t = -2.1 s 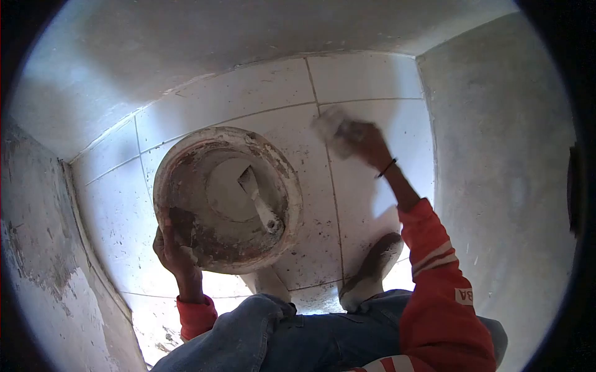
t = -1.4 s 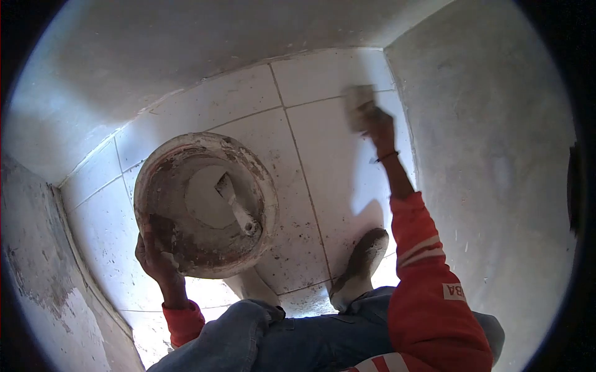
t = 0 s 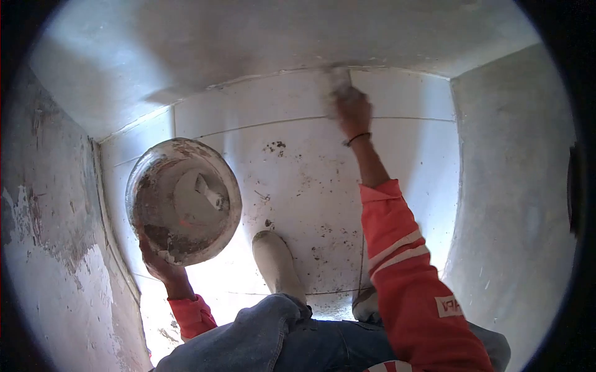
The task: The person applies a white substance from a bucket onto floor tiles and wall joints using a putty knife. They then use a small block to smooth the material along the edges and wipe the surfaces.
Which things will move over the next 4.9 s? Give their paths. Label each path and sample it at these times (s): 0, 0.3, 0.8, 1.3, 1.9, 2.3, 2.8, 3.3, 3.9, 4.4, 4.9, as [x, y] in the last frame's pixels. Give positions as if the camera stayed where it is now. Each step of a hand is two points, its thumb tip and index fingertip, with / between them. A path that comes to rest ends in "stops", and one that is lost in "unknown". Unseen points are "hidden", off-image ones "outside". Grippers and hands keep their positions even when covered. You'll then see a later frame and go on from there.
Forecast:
plaster-stained bucket: [183, 202] [170, 192] [245, 163] [385, 182] stops
flat rectangular scraper: [337, 88] [281, 136] [428, 112] [269, 127] [131, 194] [111, 170] [109, 157] [108, 157] [107, 149] [109, 146] [112, 143]
left hand: [141, 237]/[145, 219] [132, 230]/[135, 216] [180, 201]/[187, 188] [310, 184]/[314, 188] [130, 195]/[131, 191] [113, 172]/[112, 174] [112, 160]/[112, 158] [107, 163]/[105, 167] [107, 154]/[100, 165] [108, 147]/[106, 151] [116, 148]/[110, 147]
right hand: [332, 96]/[338, 93] [288, 144]/[295, 135] [437, 124]/[429, 122] [271, 151]/[276, 152] [224, 179]/[212, 165] [241, 180]/[229, 168] [241, 177]/[230, 168] [241, 179]/[231, 170] [237, 176]/[228, 170] stops

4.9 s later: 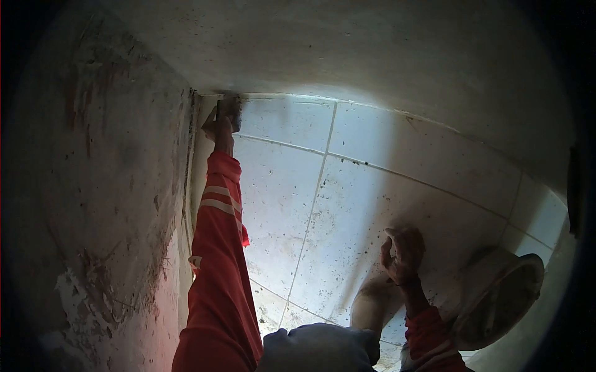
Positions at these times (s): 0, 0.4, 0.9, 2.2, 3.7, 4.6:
flat rectangular scraper: [229, 113] [238, 116] [252, 115] [286, 117] [451, 246] [451, 246]
left hand: [227, 113]/[218, 108] [233, 119]/[225, 106] [248, 119]/[239, 104] [284, 120]/[272, 101] [234, 98]/[234, 103] [268, 103]/[266, 97]

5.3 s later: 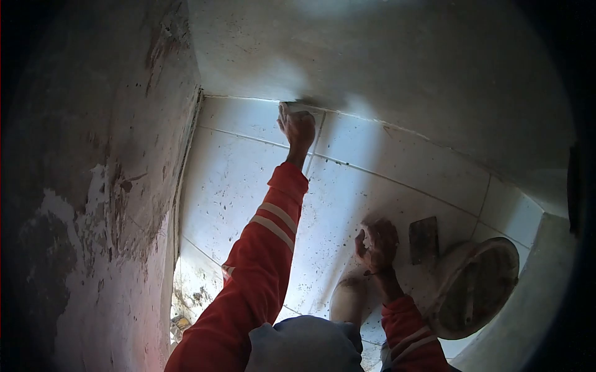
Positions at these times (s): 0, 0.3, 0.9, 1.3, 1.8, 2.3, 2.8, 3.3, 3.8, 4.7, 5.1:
flat rectangular scraper: [424, 240] [424, 240] [424, 240] [424, 240] [424, 240] [424, 240] [424, 240] [424, 240] [424, 240] [398, 202] [343, 114]
left hand: [308, 117]/[312, 118] [343, 128]/[344, 126] [352, 149]/[353, 143] [316, 110]/[308, 105] [301, 119]/[302, 117] [355, 130]/[355, 128] [388, 144]/[385, 144] [367, 137]/[364, 134] [402, 198]/[400, 187] [311, 186]/[297, 169] [288, 178]/[271, 166]
right hand: [367, 230]/[366, 224] [367, 231]/[366, 226] [367, 231]/[370, 228] [367, 230]/[368, 226] [368, 230]/[368, 226] [366, 230]/[367, 224] [366, 229]/[368, 226] [368, 231]/[369, 228] [398, 250]/[407, 237] [401, 213]/[403, 204] [346, 117]/[343, 114]

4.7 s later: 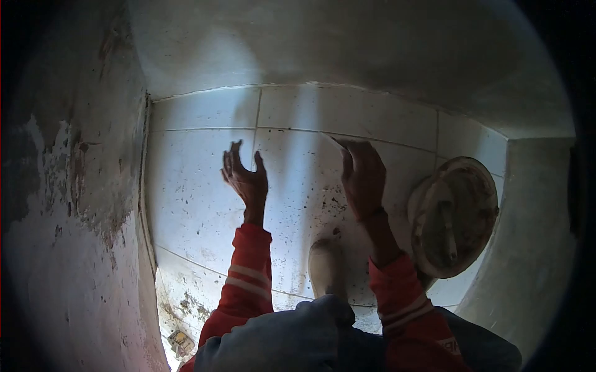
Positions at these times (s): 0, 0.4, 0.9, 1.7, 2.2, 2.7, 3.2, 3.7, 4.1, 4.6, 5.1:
flat rectangular scraper: [341, 144] [274, 82] [258, 107] [249, 101] [240, 100] [239, 102] [247, 88] [249, 92] [276, 105] [271, 100] [276, 94]
left hand: [257, 154]/[240, 140] [237, 154]/[219, 147] stops
right hand: [345, 152]/[344, 142] [278, 83]/[275, 82] [263, 111]/[264, 109] [240, 124]/[239, 117] [235, 119]/[235, 108] [235, 120]/[232, 111] [248, 94]/[251, 95] [247, 104]/[250, 107] [276, 115]/[274, 108] [271, 111]/[270, 103] [275, 107]/[276, 102]

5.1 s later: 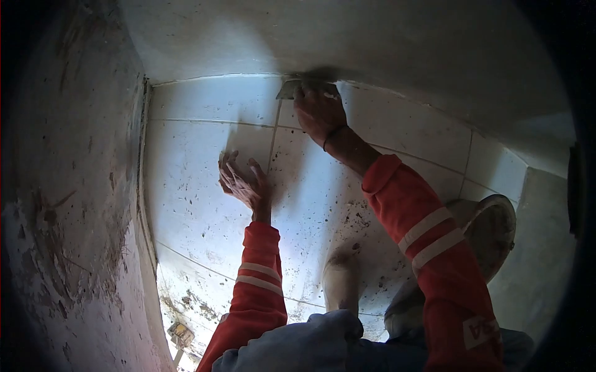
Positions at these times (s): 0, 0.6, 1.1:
flat rectangular scraper: [304, 90] [281, 100] [255, 100]
right hand: [302, 105]/[303, 98] [280, 114]/[279, 100] [250, 113]/[253, 100]

